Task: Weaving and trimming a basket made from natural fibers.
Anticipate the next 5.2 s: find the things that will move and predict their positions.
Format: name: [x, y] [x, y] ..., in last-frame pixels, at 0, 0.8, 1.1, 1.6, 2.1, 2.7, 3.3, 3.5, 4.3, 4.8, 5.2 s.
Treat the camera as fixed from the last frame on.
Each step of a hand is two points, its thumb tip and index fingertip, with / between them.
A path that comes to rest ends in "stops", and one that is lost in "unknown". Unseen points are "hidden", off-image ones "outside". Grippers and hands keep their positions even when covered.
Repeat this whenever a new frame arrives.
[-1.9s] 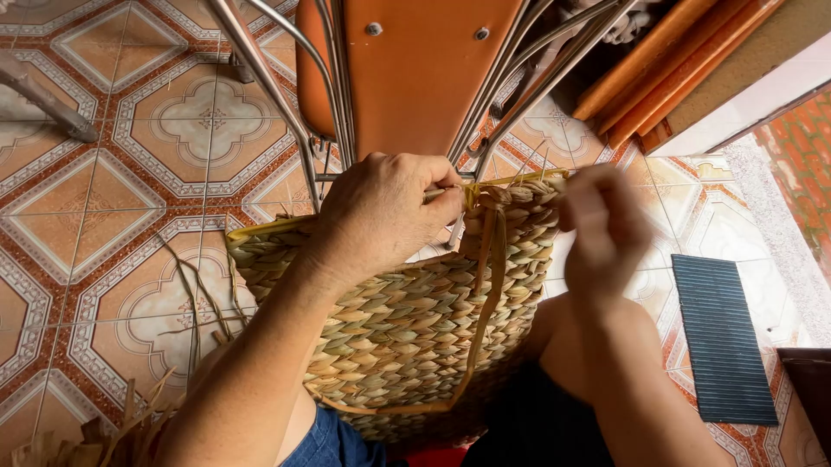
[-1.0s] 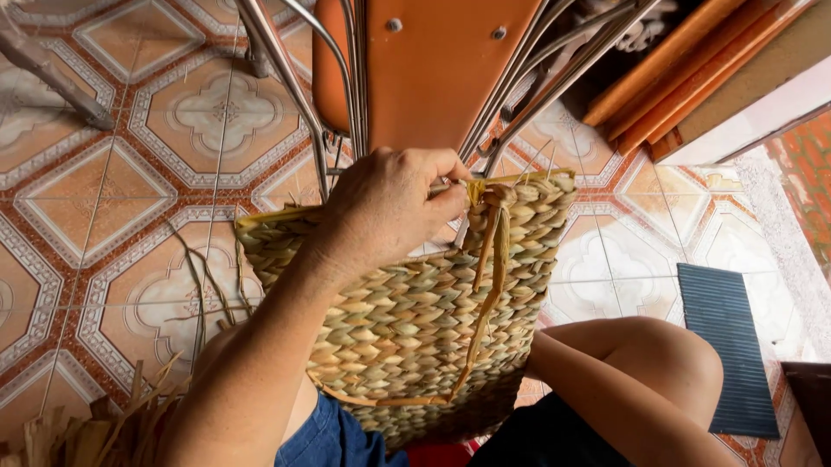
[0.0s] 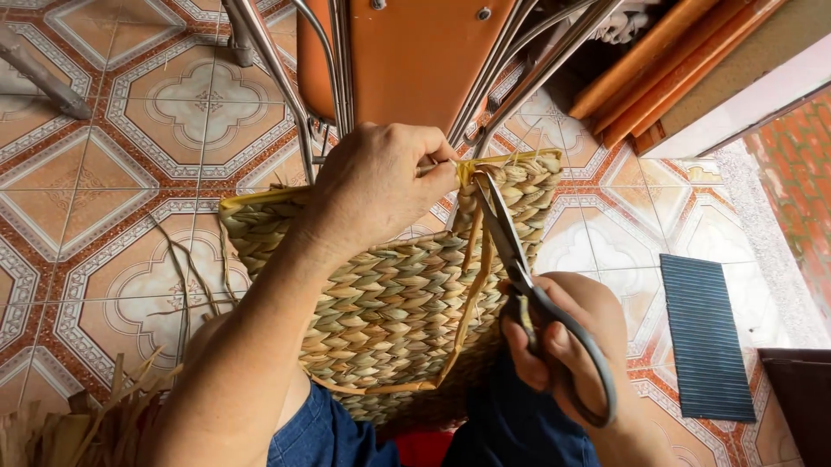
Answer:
black-handled scissors: [521, 282] [464, 270] [471, 270] [465, 272] [464, 272] [466, 267] [482, 274] [478, 275] [486, 263] [494, 267] [502, 271]
left hand: [452, 168]/[446, 163] [454, 166]/[453, 167] [465, 172]/[454, 167] [457, 176]/[442, 168] [457, 176]/[443, 171] [455, 176]/[442, 170] [465, 181]/[449, 176] [460, 176]/[446, 176] [459, 178]/[443, 176] [476, 165]/[479, 152] [463, 140]/[451, 140]
right hand: [564, 324]/[508, 296] [491, 324]/[448, 278] [515, 319]/[449, 278] [503, 322]/[445, 282] [493, 321]/[449, 282] [485, 317]/[455, 273] [487, 321]/[478, 274] [525, 316]/[460, 290] [538, 303]/[468, 281] [544, 302]/[471, 285] [545, 309]/[500, 319]

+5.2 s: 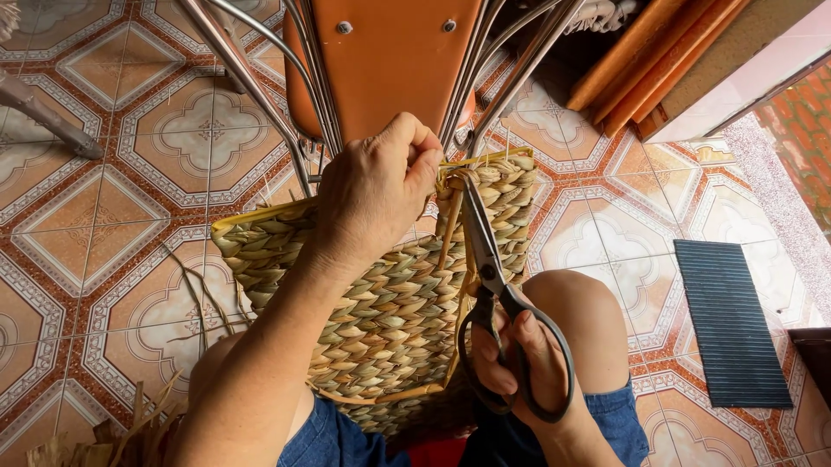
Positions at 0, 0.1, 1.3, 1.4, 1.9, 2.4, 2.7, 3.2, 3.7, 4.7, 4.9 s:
woven fiber basket: [384, 297] [385, 297] [398, 304] [398, 304] [397, 300] [397, 300] [399, 301] [397, 303] [395, 297] [406, 289] [408, 290]
black-handled scissors: [488, 274] [485, 276] [568, 229] [582, 235] [626, 237] [540, 244] hidden hidden hidden hidden hidden
left hand: [436, 147]/[425, 148] [432, 146]/[423, 149] [453, 165]/[438, 176] [457, 171]/[440, 183] [430, 183]/[424, 188] [429, 171]/[467, 165] [438, 182]/[446, 196] [445, 173]/[466, 176] [425, 177]/[422, 192] [446, 197]/[428, 165] [465, 185]/[453, 171]
right hand: [532, 309]/[491, 322] [528, 313]/[486, 313] [585, 299]/[588, 217] [587, 307]/[595, 226] [627, 296]/[630, 233] [525, 243]/[534, 239] [492, 213]/[495, 212] [496, 161]/[488, 157] [546, 98]/[533, 96] [460, 84]/[425, 89] [494, 54]/[455, 47]

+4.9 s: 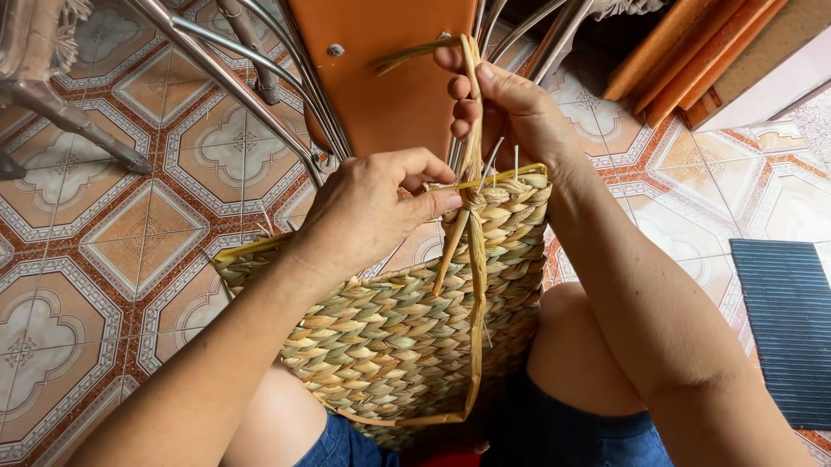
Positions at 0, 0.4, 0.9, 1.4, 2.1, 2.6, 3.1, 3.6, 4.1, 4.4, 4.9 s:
left hand: [457, 204]/[447, 189] [437, 211]/[427, 203] [424, 212]/[414, 196] [427, 213]/[411, 203] [420, 215]/[408, 171] [423, 218]/[409, 205] [418, 214]/[406, 198] [424, 219]/[418, 200] [424, 220]/[427, 210] [431, 215]/[428, 212] [425, 200]/[421, 210]
right hand: [486, 59]/[445, 55] [451, 135]/[436, 142] [437, 179]/[429, 178] [452, 158]/[429, 152] [472, 164]/[456, 157] [433, 192]/[422, 184] [430, 200]/[416, 200] [436, 195]/[427, 182] [435, 173]/[425, 174] [470, 215]/[469, 204] [438, 213]/[445, 207]

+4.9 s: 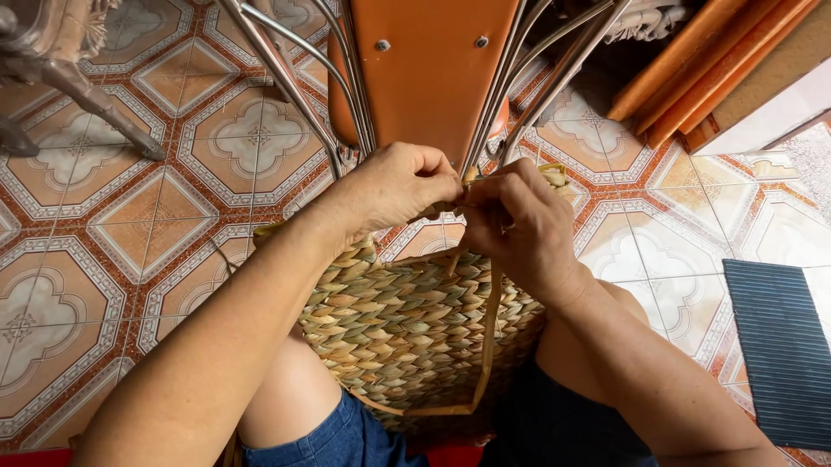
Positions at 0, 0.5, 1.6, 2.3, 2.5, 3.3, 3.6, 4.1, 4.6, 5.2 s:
woven fiber basket: [422, 306] [419, 305] [418, 309] [419, 299] [421, 296] [430, 297] [427, 296] [428, 288] [421, 286] [419, 297]
left hand: [459, 189]/[453, 200] [453, 184]/[452, 196] [467, 189]/[439, 174] [430, 180]/[436, 191] [433, 191]/[444, 195] [486, 173]/[491, 161] [478, 168]/[478, 173] [475, 188]/[463, 183] [472, 181]/[462, 170] [478, 181]/[463, 188]
right hand: [469, 203]/[478, 196] [470, 223]/[472, 173] [507, 138]/[485, 141] [481, 176]/[490, 143] [564, 126]/[553, 119] [536, 243]/[527, 223] [566, 238]/[565, 218] [522, 360]/[483, 336] [521, 267]/[487, 236] [505, 192]/[501, 177]

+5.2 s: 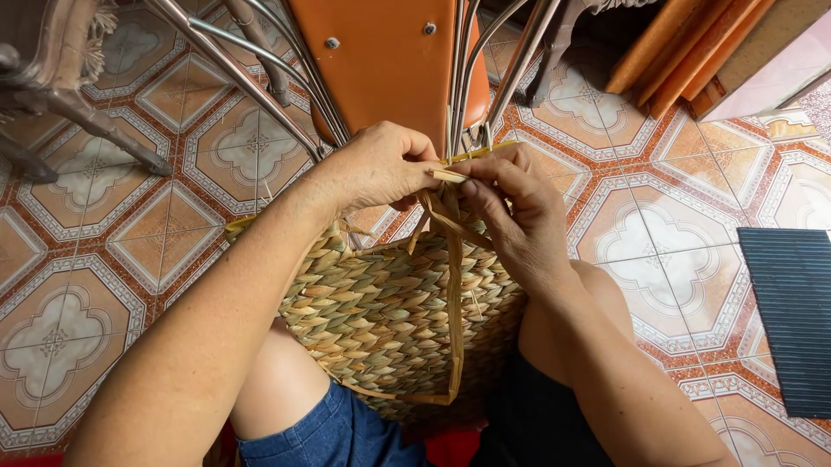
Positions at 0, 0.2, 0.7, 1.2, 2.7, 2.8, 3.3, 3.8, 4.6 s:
woven fiber basket: [397, 293] [397, 295] [393, 291] [393, 295] [405, 290] [406, 292] [404, 285] [408, 285] [413, 297]
left hand: [446, 176]/[432, 184] [442, 178]/[429, 183] [427, 177]/[428, 186] [426, 169]/[425, 183] [439, 190]/[425, 168] [442, 193]/[430, 177] [430, 177]/[443, 179] [428, 179]/[449, 177] [441, 251]/[438, 207]
right hand: [465, 185]/[458, 170] [464, 185]/[464, 168] [453, 190]/[463, 185] [442, 186]/[454, 179] [451, 182]/[435, 190] [449, 184]/[437, 193] [429, 125]/[427, 136] [453, 135]/[446, 149] [643, 112]/[625, 118]

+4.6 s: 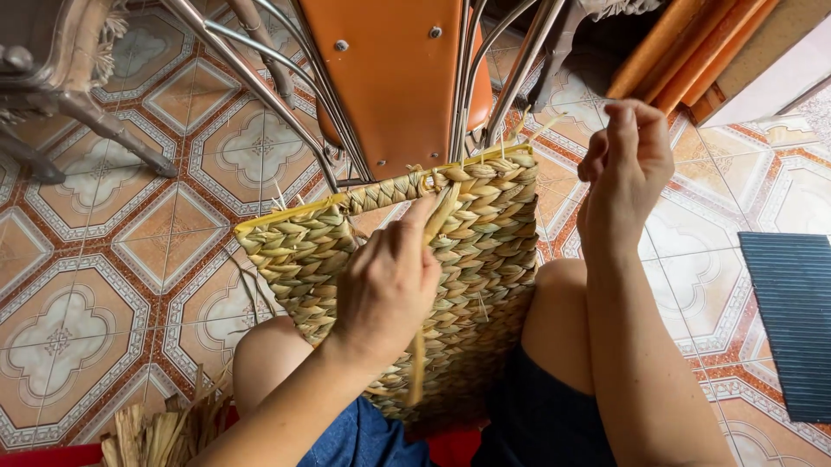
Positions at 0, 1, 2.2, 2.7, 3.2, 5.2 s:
woven fiber basket: [400, 285] [403, 285] [373, 296] [379, 295] [379, 291] [385, 324]
black-handled scissors: hidden hidden [553, 216] [502, 209] [607, 189] hidden
left hand: [428, 241]/[424, 198] [355, 353]/[371, 352] [409, 254]/[388, 226] [410, 221]/[401, 217] [417, 272]/[390, 258] [411, 193]/[410, 176]
right hand: [622, 110]/[606, 116] [512, 179]/[508, 171] [577, 250]/[574, 185] [532, 244]/[518, 187] [605, 173]/[608, 155] unknown

